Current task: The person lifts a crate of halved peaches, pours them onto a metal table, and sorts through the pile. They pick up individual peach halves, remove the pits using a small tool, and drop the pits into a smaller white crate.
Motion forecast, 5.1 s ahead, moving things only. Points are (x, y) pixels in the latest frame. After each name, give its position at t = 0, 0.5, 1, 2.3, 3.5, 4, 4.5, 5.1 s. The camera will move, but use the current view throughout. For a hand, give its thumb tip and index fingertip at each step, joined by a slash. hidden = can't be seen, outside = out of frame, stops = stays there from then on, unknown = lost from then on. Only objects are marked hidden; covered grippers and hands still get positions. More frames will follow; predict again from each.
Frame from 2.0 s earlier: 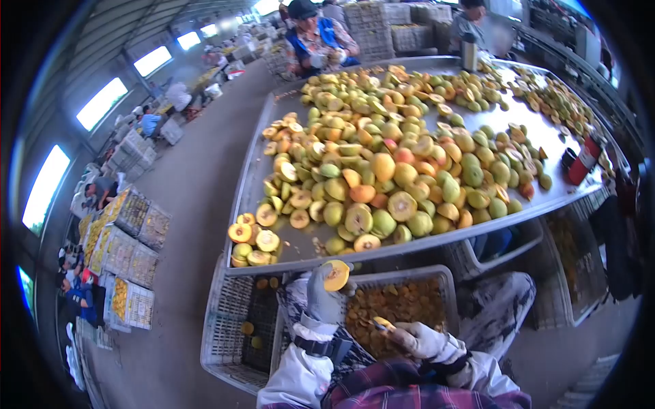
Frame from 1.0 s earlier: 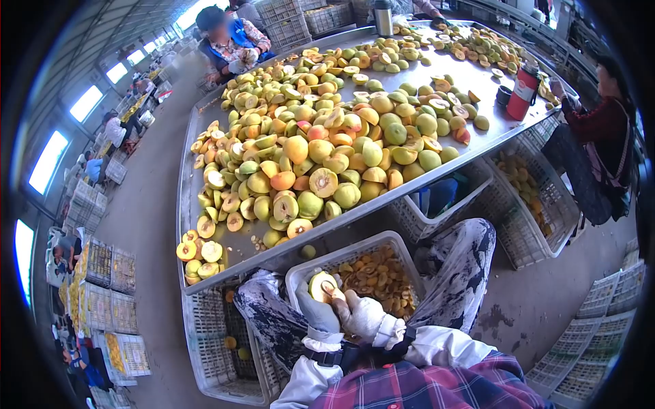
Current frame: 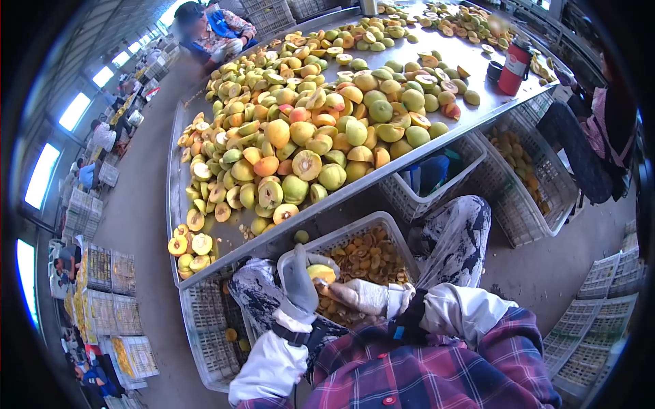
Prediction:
small pitting tool: (325, 287) (347, 290) (359, 281) (314, 271) (332, 280) (328, 281) (318, 303) (350, 295)
peach half: (320, 274) (200, 312) hidden hidden hidden hidden hidden hidden
peach half: hidden hidden hidden (298, 275) (320, 268) (320, 269) (278, 282) hidden
left hand: (296, 248)/(328, 267) (205, 297)/(196, 293) (201, 216)/(189, 208) (279, 266)/(298, 261) (295, 245)/(321, 260) (303, 248)/(324, 259) (244, 267)/(267, 268) (267, 224)/(251, 214)
right hand: (332, 286)/(346, 313) (346, 285)/(356, 305) (344, 276)/(358, 284) (321, 275)/(324, 295) (332, 287)/(336, 297) (334, 285)/(341, 303) (324, 301)/(331, 310) (342, 293)/(360, 300)

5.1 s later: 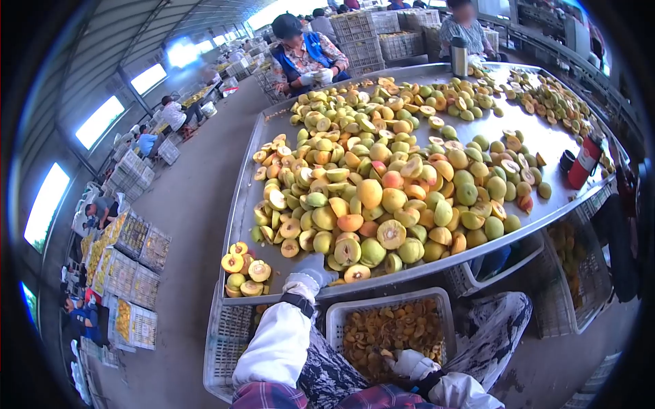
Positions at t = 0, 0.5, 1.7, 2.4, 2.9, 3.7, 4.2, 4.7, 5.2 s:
small pitting tool: (389, 357) (388, 355) (373, 340) (381, 342) (375, 348) (378, 347) (387, 364) (378, 345) (373, 352)
peach half: hidden (296, 269) (366, 332) (376, 335) (373, 345) (375, 337) (336, 326) (361, 343) (371, 348)
left hand: (335, 276)/(321, 260) (281, 263)/(293, 259) (354, 321)/(366, 319) (368, 324)/(380, 324) (356, 326)/(378, 334) (354, 312)/(379, 327) (312, 311)/(340, 316) (351, 330)/(364, 328) (360, 335)/(372, 336)
right hand: (383, 354)/(395, 363) (382, 354)/(391, 356) (372, 347)/(378, 350) (385, 344)/(379, 359) (378, 353)/(375, 364) (384, 349)/(385, 369) (386, 369)/(397, 363) (382, 351)/(378, 365) (378, 355)/(376, 376)

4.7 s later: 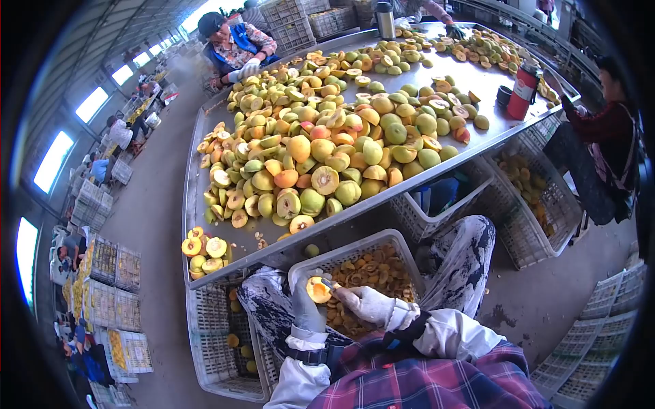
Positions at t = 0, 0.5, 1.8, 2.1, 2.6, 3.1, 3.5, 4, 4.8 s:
small pitting tool: (334, 286) (330, 294) (353, 291) (351, 274) (322, 282) (332, 290) (340, 295) (343, 289) (334, 298)
peach half: (288, 204) (288, 204) (289, 202) (277, 253) (305, 279) (319, 285) (328, 288) (340, 280) (331, 286)
left hand: (304, 278)/(317, 274) (314, 281)/(327, 280) (295, 201)/(278, 198) (259, 247)/(277, 236) (280, 270)/(305, 265) (296, 275)/(314, 272) (310, 276)/(327, 276) (328, 260)/(343, 271) (318, 267)/(342, 276)
right hand: (338, 291)/(341, 310) (335, 296)/(342, 321) (354, 295)/(363, 297) (346, 278)/(354, 281) (326, 289)/(337, 290) (332, 294)/(343, 302) (339, 299)/(349, 305) (350, 288)/(352, 313) (344, 297)/(354, 322)

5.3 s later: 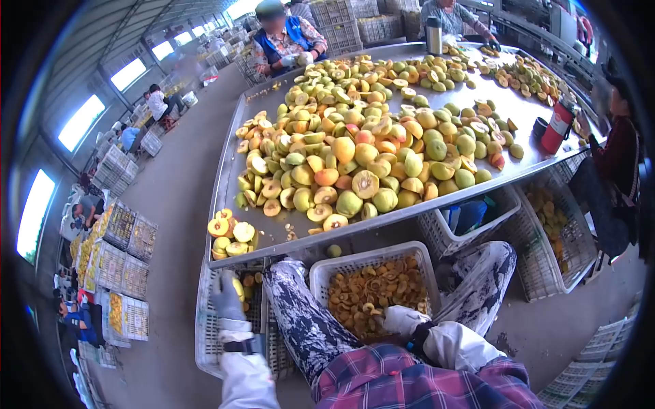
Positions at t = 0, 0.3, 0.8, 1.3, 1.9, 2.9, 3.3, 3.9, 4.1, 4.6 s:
small pitting tool: (378, 317) (375, 315) (370, 312) (375, 304) (387, 304) (369, 297) (362, 313) (362, 297) stops
peach half: (319, 213) (319, 213) (315, 214) (314, 274) (337, 287) (335, 283) (343, 281) (352, 289) stops
left hand: (228, 272)/(232, 272) (293, 214)/(282, 226) (316, 208)/(303, 208) (295, 263)/(318, 261) (308, 270)/(338, 272) (313, 270)/(336, 268) (321, 267)/(336, 265) (332, 274)/(352, 275) stops
right hand: (374, 318)/(388, 321) (373, 322)/(379, 317) (372, 316)/(379, 314) (375, 308)/(379, 314) (380, 318)/(383, 317) (362, 312)/(361, 314) (362, 313)/(359, 325) (361, 303)/(372, 305) (363, 302)/(370, 308) (362, 303)/(372, 311)

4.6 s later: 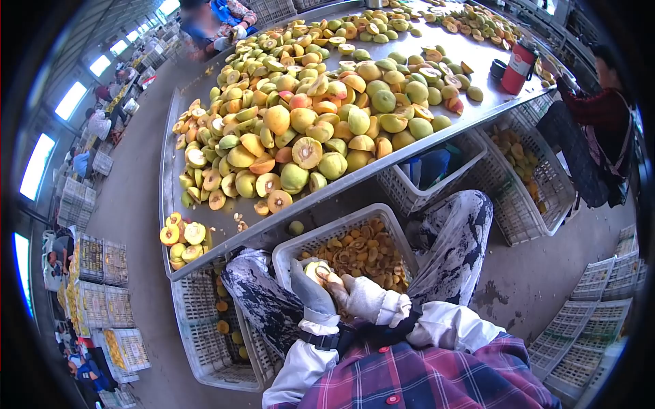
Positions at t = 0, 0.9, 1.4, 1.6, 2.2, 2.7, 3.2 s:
small pitting tool: (331, 278) (334, 286) (323, 287) (336, 294) (342, 278) (316, 264) (311, 266)
peach half: (317, 273) (326, 276) (240, 287) hidden hidden hidden hidden
peach half: (279, 201) (279, 201) (279, 201) (279, 201) (275, 196) (282, 256) (298, 261)
left hand: (290, 262)/(311, 259) (315, 252)/(330, 268) (209, 270)/(234, 269) (204, 262)/(191, 256) (280, 193)/(267, 186) (253, 250)/(279, 240) (292, 259)/(293, 250)
right hand: (329, 286)/(343, 291) (332, 290)/(343, 304) (336, 287)/(344, 314) (335, 296)/(344, 307) (340, 278)/(348, 292) (318, 275)/(328, 272) (314, 275)/(320, 280)

